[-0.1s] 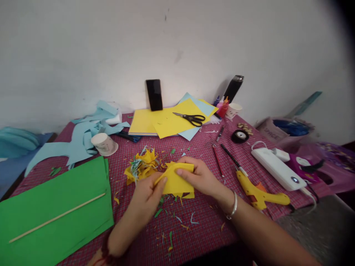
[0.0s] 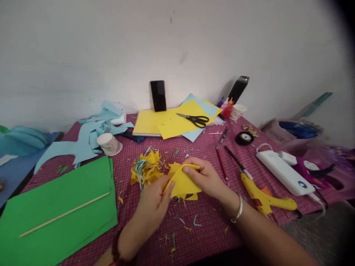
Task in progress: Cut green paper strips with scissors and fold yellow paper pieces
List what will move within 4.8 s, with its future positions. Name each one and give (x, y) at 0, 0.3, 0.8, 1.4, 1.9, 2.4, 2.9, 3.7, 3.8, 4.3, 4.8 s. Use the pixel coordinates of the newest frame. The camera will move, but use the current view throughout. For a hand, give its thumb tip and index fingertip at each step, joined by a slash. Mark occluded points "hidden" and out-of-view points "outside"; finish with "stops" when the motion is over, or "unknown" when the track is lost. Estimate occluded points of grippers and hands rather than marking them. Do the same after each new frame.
small folded yellow paper sheets: (182, 182) (180, 182) (176, 178) (177, 172) (171, 180) (172, 182) (171, 181) (175, 181) (175, 181) (173, 176) (173, 177)
left hand: (173, 183)/(175, 189) (173, 179)/(181, 177) (167, 175)/(177, 173) (157, 169)/(160, 170) (163, 174)/(167, 170) (169, 176)/(172, 172) (170, 177)/(169, 175) (172, 180)/(173, 180) (172, 183)/(173, 180) (159, 170)/(157, 172) (168, 178)/(167, 174)
right hand: (182, 168)/(180, 172) (184, 169)/(183, 173) (180, 172)/(180, 174) (183, 165)/(185, 164) (177, 173)/(177, 170) (176, 178)/(173, 172) (174, 180)/(169, 176) (173, 180)/(171, 180) (173, 180)/(171, 180) (176, 173)/(172, 171) (177, 174)/(173, 173)

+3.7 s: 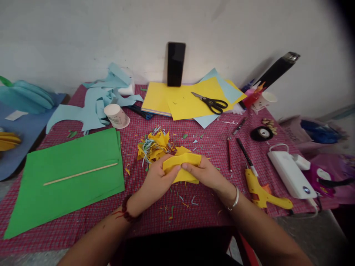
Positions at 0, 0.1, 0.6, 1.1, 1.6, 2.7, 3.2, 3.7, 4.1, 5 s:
small folded yellow paper sheets: (183, 166) (183, 166) (181, 161) (181, 163) (183, 169) (181, 174) (181, 175) (180, 171) (177, 162) (169, 168)
left hand: (179, 165)/(180, 165) (179, 167)/(180, 164) (169, 155)/(166, 155) (176, 163)/(175, 158) (172, 163)/(171, 168) (163, 174)/(159, 192) (163, 175)/(156, 189) (167, 166)/(171, 160) (174, 170)/(183, 147) (164, 152)/(178, 158)
right hand: (181, 166)/(178, 164) (181, 166)/(178, 164) (185, 160)/(180, 155) (187, 161)/(181, 158) (191, 165)/(190, 170) (191, 174)/(195, 178) (190, 170)/(195, 176) (191, 167)/(196, 173) (188, 166)/(191, 173) (178, 178)/(179, 182)

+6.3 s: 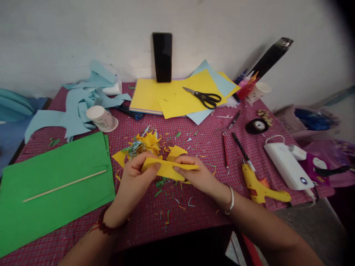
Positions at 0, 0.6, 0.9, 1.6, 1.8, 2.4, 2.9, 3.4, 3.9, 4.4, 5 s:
small folded yellow paper sheets: (168, 169) (169, 174) (172, 174) (174, 177) (174, 177) (172, 173) (173, 172) (172, 178) (171, 177) (175, 177) (178, 177)
left hand: (158, 164)/(158, 164) (166, 166)/(164, 169) (162, 163)/(165, 159) (168, 168)/(166, 165) (168, 166)/(166, 164) (161, 162)/(163, 163) (165, 165)/(165, 169) (171, 170)/(167, 176) (169, 168)/(164, 175) (162, 163)/(166, 165) (161, 163)/(168, 165)
right hand: (172, 170)/(173, 174) (177, 170)/(173, 166) (173, 170)/(175, 172) (177, 170)/(176, 168) (177, 170)/(177, 169) (179, 168)/(175, 167) (177, 165)/(174, 166) (175, 169)/(173, 175) (179, 163)/(176, 168) (177, 163)/(181, 169) (180, 161)/(182, 165)

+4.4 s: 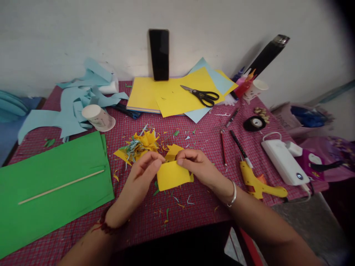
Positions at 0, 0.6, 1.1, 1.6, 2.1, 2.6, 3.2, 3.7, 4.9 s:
small folded yellow paper sheets: (173, 175) (177, 175) (175, 173) (179, 173) (170, 167) (166, 166) (173, 168) (175, 165) (185, 153)
left hand: (160, 161)/(164, 164) (159, 162)/(166, 163) (159, 161)/(166, 158) (169, 177)/(173, 160) (164, 162)/(163, 165) (161, 159)/(160, 159) (155, 160)/(161, 163) (160, 163)/(161, 165) (156, 155)/(150, 146)
right hand: (176, 162)/(179, 167) (179, 160)/(181, 163) (178, 160)/(180, 163) (177, 159)/(179, 161) (181, 148)/(177, 163) (177, 161)/(173, 163) (176, 159)/(171, 160) (178, 157)/(171, 157) (187, 148)/(185, 141)

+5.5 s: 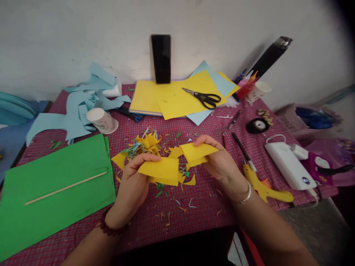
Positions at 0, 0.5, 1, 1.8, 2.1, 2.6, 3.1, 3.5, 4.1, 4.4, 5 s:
small folded yellow paper sheets: (197, 153) (190, 149) (191, 147) (174, 167) (176, 173) (177, 170) (177, 181) (179, 187) (169, 179) (166, 183) (163, 191)
small folded yellow paper sheets: (161, 170) (163, 165) (161, 162) hidden hidden hidden hidden hidden hidden hidden hidden
left hand: (157, 163)/(157, 160) (154, 159)/(153, 155) (156, 159)/(152, 156) (162, 159)/(167, 166) (165, 162)/(168, 171) (165, 167)/(159, 175) (170, 175)/(170, 167) (170, 184)/(170, 179) (162, 172)/(168, 168) (158, 176)/(157, 185) (156, 190)/(159, 185)
right hand: (195, 147)/(196, 146) (198, 149)/(192, 142) (197, 144)/(195, 137) (186, 159)/(174, 147) (187, 162)/(174, 148) (188, 157)/(177, 147) (179, 162)/(176, 165) (180, 165)/(177, 168) (176, 171)/(177, 172) (172, 176)/(172, 179) (168, 183)/(167, 188)

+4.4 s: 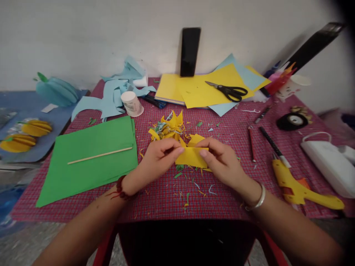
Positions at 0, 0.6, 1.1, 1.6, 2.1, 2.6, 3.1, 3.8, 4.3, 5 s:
small folded yellow paper sheets: (192, 157) (189, 164) (188, 169) (191, 173) (188, 157) (185, 156) (189, 155) (188, 157) (191, 173) (191, 182)
left hand: (184, 149)/(182, 158) (182, 161)/(184, 158) (180, 156)/(185, 152) (188, 175)/(195, 158) (177, 164)/(181, 142) (177, 160)/(180, 146) (176, 159)/(180, 149) (177, 162)/(181, 149) (182, 166)/(184, 171) (187, 173)/(182, 180)
right hand: (200, 150)/(198, 154) (194, 157)/(193, 163) (194, 157)/(192, 163) (193, 160)/(189, 163) (198, 151)/(200, 152) (197, 152)/(199, 153) (199, 149)/(201, 152) (196, 151)/(194, 148) (198, 164)/(202, 169) (195, 172)/(199, 177)

